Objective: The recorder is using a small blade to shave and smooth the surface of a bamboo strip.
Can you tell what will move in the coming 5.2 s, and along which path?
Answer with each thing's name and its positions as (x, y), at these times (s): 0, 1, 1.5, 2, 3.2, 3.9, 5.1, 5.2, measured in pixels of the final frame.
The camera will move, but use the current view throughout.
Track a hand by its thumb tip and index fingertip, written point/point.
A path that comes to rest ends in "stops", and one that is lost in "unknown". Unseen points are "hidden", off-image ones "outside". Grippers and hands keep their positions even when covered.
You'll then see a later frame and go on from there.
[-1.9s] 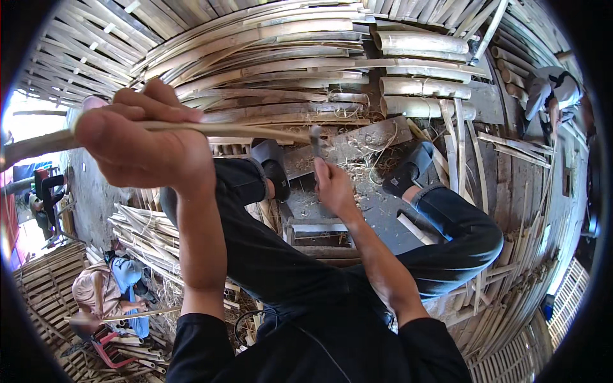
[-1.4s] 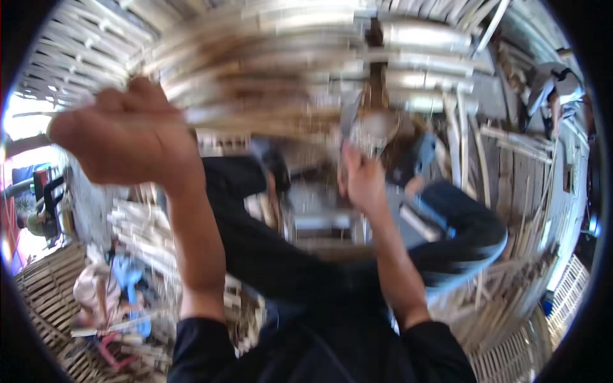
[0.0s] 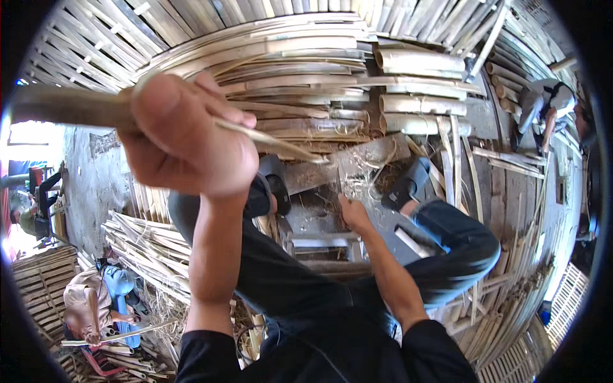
curved knife with wooden handle: (340, 185) (326, 175) (309, 150) (332, 151) (348, 197) (303, 167) (347, 134) (314, 164)
thin weathered bamboo strip: (182, 117) (165, 138) (162, 127) (161, 142) (180, 146) (160, 109) (148, 128) (167, 113)
left hand: (121, 113)/(188, 102) (87, 107)/(141, 113) (73, 105)/(129, 115) (68, 133)/(126, 128) (94, 128)/(141, 127) (87, 65)/(106, 82) (56, 113)/(104, 115) (71, 95)/(121, 98)
right hand: (339, 182)/(343, 197) (331, 182)/(334, 189) (314, 166)/(317, 179) (329, 166)/(321, 172) (347, 195)/(352, 199) (304, 171)/(305, 180) (338, 147)/(328, 160) (315, 169)/(318, 176)

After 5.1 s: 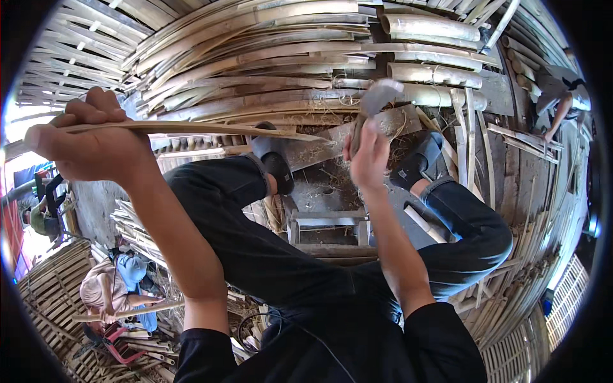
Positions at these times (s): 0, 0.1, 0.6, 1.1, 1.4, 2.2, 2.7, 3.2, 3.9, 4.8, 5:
curved knife with wooden handle: (366, 113) (330, 142) (332, 158) (327, 147) (334, 145) (337, 156) (329, 161) (297, 137) (321, 159) (331, 150) (308, 147)
thin weathered bamboo strip: (129, 127) (145, 110) (147, 122) (129, 123) (129, 126) (132, 121) (135, 115) (123, 126) (134, 127) (137, 122) (131, 126)
left hand: (32, 140)/(81, 124) (38, 123)/(94, 103) (47, 105)/(92, 106) (38, 115)/(82, 112) (39, 120)/(89, 116) (45, 106)/(84, 104) (46, 90)/(78, 95) (39, 113)/(76, 110) (48, 107)/(83, 113) (55, 90)/(79, 111) (42, 109)/(72, 125)
right hand: (355, 127)/(345, 140) (330, 148)/(334, 155) (334, 162)/(344, 172) (331, 150)/(338, 160) (335, 151)/(339, 159) (338, 160)/(343, 170) (329, 166)/(331, 177) (292, 144)/(298, 150) (323, 164)/(327, 173) (328, 155)/(335, 164) (310, 154)/(319, 162)

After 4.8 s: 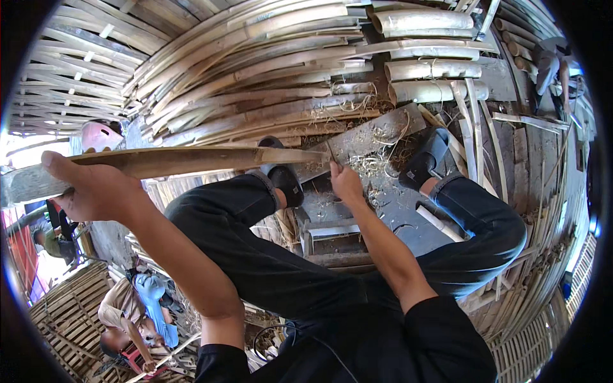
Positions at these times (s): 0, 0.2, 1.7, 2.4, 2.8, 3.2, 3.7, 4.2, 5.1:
curved knife with wooden handle: (333, 158) (310, 157) (519, 147) (509, 238) (506, 221) (502, 203) (495, 179) (504, 186) (343, 155)
thin weathered bamboo strip: (129, 164) (125, 168) (293, 46) (503, 137) hidden hidden hidden hidden hidden
wide yellowish bamboo strip: (239, 32) (239, 32) (239, 32) (239, 32) (239, 32) (246, 33) (72, 52) (64, 258) (151, 199)
left hand: (45, 147)/(73, 158) (35, 168)/(69, 173) (64, 74)/(106, 39) (231, 69)/(229, 78) (246, 83)/(235, 76) (255, 39)/(254, 25) (83, 41)/(65, 52) unknown
right hand: (331, 164)/(339, 171) (312, 164)/(323, 170) (493, 167)/(523, 134) (502, 238)/(511, 237) (468, 248)/(474, 258) (477, 242)/(484, 249) (484, 187)/(493, 190) (469, 208)/(471, 201) (340, 176)/(348, 183)

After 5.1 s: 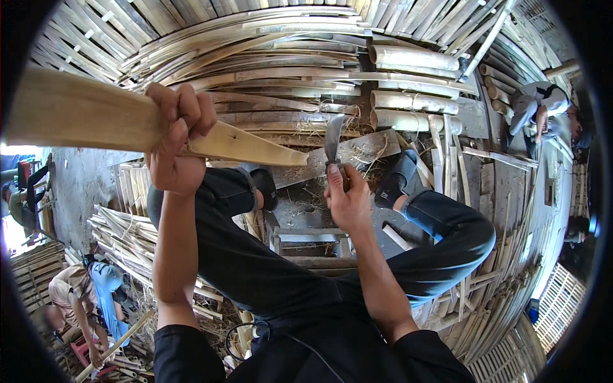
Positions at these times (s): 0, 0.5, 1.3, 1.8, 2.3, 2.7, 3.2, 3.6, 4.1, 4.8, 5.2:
curved knife with wooden handle: (332, 155) (293, 165) (299, 143) (349, 167) (348, 133) (329, 95) (279, 117) (268, 127) (294, 143) (343, 160) (365, 146)
wide yellowish bamboo strip: (182, 129) (174, 160) (152, 132) (188, 119) (239, 80) (239, 89) (200, 85) (222, 123) (195, 88) (184, 92) (160, 118)
left hand: (181, 128)/(172, 117) (194, 158)/(168, 145) (166, 122)/(152, 110) (232, 120)/(217, 103) (292, 87)/(293, 78) (294, 89)/(263, 80) (226, 72)/(209, 64) (236, 69)/(229, 60) (213, 82)/(215, 71) (188, 89)/(184, 64) (119, 118)/(150, 97)
right hand: (328, 172)/(332, 182) (294, 167)/(298, 173) (303, 171)/(317, 155) (339, 151)/(354, 154) (423, 94)/(395, 109) (327, 109)/(310, 124) (334, 73)/(315, 72) (335, 94)/(310, 114) (305, 116)/(300, 135) (343, 149)/(343, 151) (358, 145)/(370, 143)

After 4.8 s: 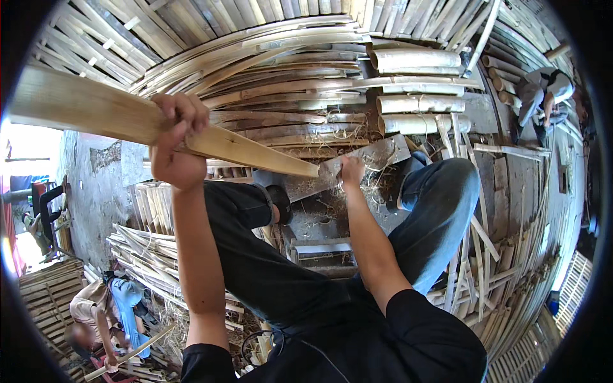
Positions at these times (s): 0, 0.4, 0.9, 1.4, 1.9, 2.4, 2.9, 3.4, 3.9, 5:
curved knife with wooden handle: (343, 169) (362, 154) (354, 162) (313, 194) (283, 192) (291, 199) (290, 194) (285, 190) (288, 188) (293, 186)
wide yellowish bamboo strip: (177, 132) (161, 160) (186, 138) (200, 147) (179, 158) (159, 180) (151, 181) (149, 180) (140, 188) (145, 180)
left hand: (180, 132)/(173, 109) (123, 163)/(148, 140) (182, 124)/(194, 125) (199, 138)/(212, 130) (142, 161)/(168, 134) (114, 190)/(143, 163) (108, 185)/(134, 169) (102, 197)/(133, 160) (100, 204)/(127, 170) (102, 199)/(133, 160)
right hand: (341, 159)/(342, 161) (355, 154)/(366, 150) (363, 192)/(366, 164) (320, 205)/(317, 185) (297, 214)/(296, 190) (296, 209)/(296, 190) (296, 202)/(297, 186) (291, 204)/(290, 188) (292, 206)/(291, 190) (293, 195)/(294, 182)

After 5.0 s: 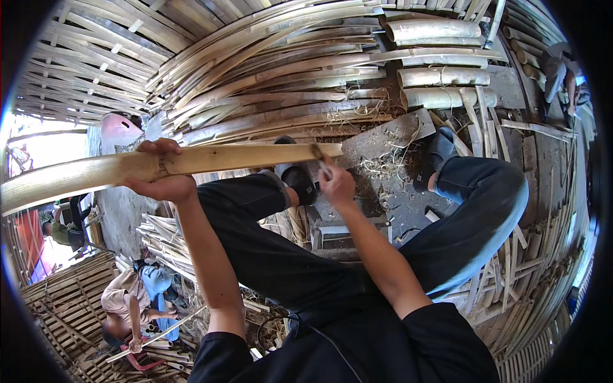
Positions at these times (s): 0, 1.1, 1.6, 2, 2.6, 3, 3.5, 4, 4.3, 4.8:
curved knife with wooden handle: (322, 163) (337, 161) (340, 159) (345, 159) (354, 156) (362, 148) (377, 143) (345, 174) (345, 173) (321, 173)
wide yellowish bamboo strip: (163, 164) (167, 163) (169, 162) (171, 163) (164, 168) (156, 196) (146, 203) (143, 196) (139, 190) (144, 192)
left hand: (120, 185)/(150, 145) (126, 182)/(156, 141) (129, 182)/(163, 140) (131, 182)/(163, 138) (123, 186)/(138, 140) (124, 199)/(137, 184) (106, 215)/(118, 195) (106, 210)/(119, 190) (106, 204)/(119, 187) (110, 214)/(123, 188)
right hand: (321, 173)/(322, 159) (340, 167)/(343, 159) (339, 171)/(344, 161) (343, 167)/(347, 160) (351, 160)/(355, 159) (360, 160)/(366, 160) (379, 150)/(382, 156) (342, 180)/(345, 174) (342, 179)/(346, 173) (319, 184)/(323, 172)

